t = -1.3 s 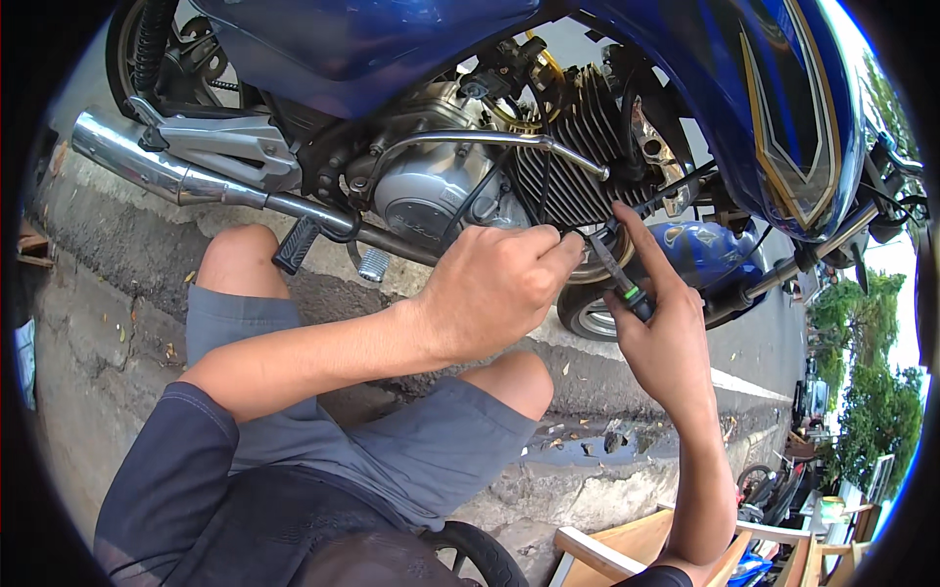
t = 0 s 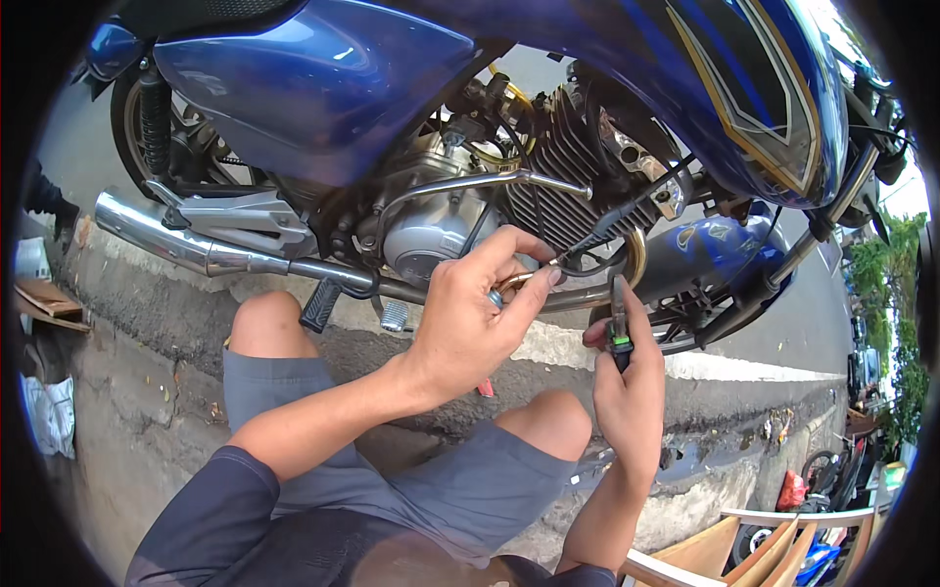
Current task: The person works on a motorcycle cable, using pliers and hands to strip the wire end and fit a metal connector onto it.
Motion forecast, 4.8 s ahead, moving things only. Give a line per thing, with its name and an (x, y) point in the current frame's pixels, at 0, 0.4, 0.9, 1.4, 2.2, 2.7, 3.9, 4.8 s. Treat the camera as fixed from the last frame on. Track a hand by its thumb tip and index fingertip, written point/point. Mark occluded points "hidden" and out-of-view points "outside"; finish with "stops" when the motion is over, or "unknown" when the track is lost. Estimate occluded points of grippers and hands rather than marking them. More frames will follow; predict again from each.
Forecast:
pliers with green and black handles: (620, 332) (580, 308) (579, 291) (606, 280) (601, 309) (605, 340) (625, 287) (633, 245)
black motorcycle cable with rubber sleeve: (608, 223) (608, 221) (607, 223) (609, 219) (613, 233) (619, 252) (630, 223) (623, 214)
left hand: (549, 279)/(544, 261) (541, 257)/(547, 271) (528, 252)/(542, 284) (529, 253)/(543, 283) (559, 282)/(554, 285) (543, 304)/(570, 283) (560, 279)/(563, 284) (564, 265)/(571, 274)
right hand: (609, 364)/(618, 278) (588, 333)/(591, 244) (601, 311)/(581, 242) (627, 292)/(609, 228) (619, 325)/(605, 268) (576, 357)/(588, 369) (654, 327)/(628, 259) (661, 248)/(590, 204)

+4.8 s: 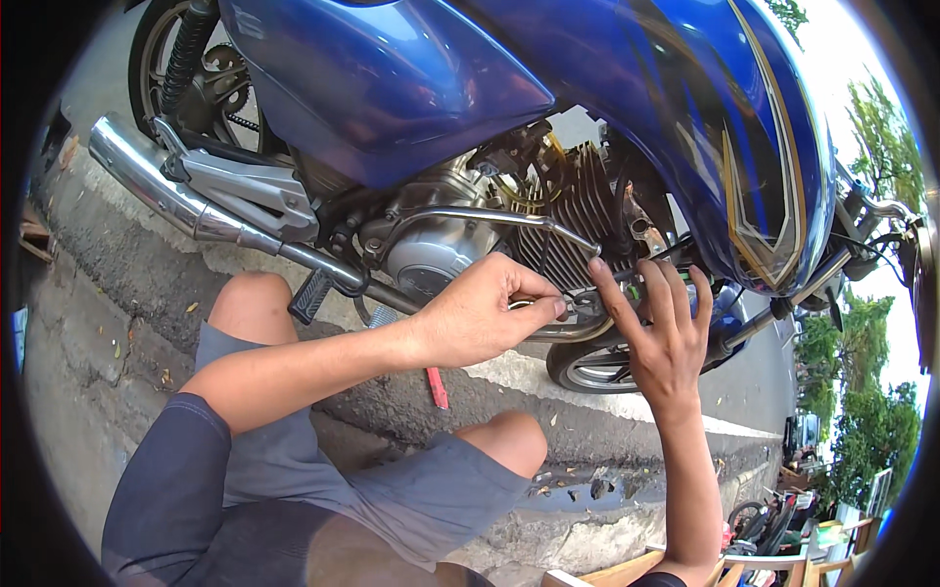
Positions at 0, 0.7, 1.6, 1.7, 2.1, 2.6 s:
pliers with green and black handles: (624, 301) (629, 294) (597, 337) (598, 335) (596, 312) (611, 342)
black motorcycle cable with rubber sleeve: (624, 274) (625, 276) (629, 277) (627, 279) (644, 272) (612, 276)
left hand: (567, 308)/(567, 315) (551, 312)/(557, 295) (529, 341)/(552, 307) (530, 340)/(548, 311) (547, 337)/(542, 331) (550, 303)/(548, 321)
right hand: (646, 306)/(599, 260) (630, 309)/(592, 257) (587, 367)/(600, 281) (594, 365)/(602, 283) (631, 336)/(606, 283) (621, 367)/(623, 305)

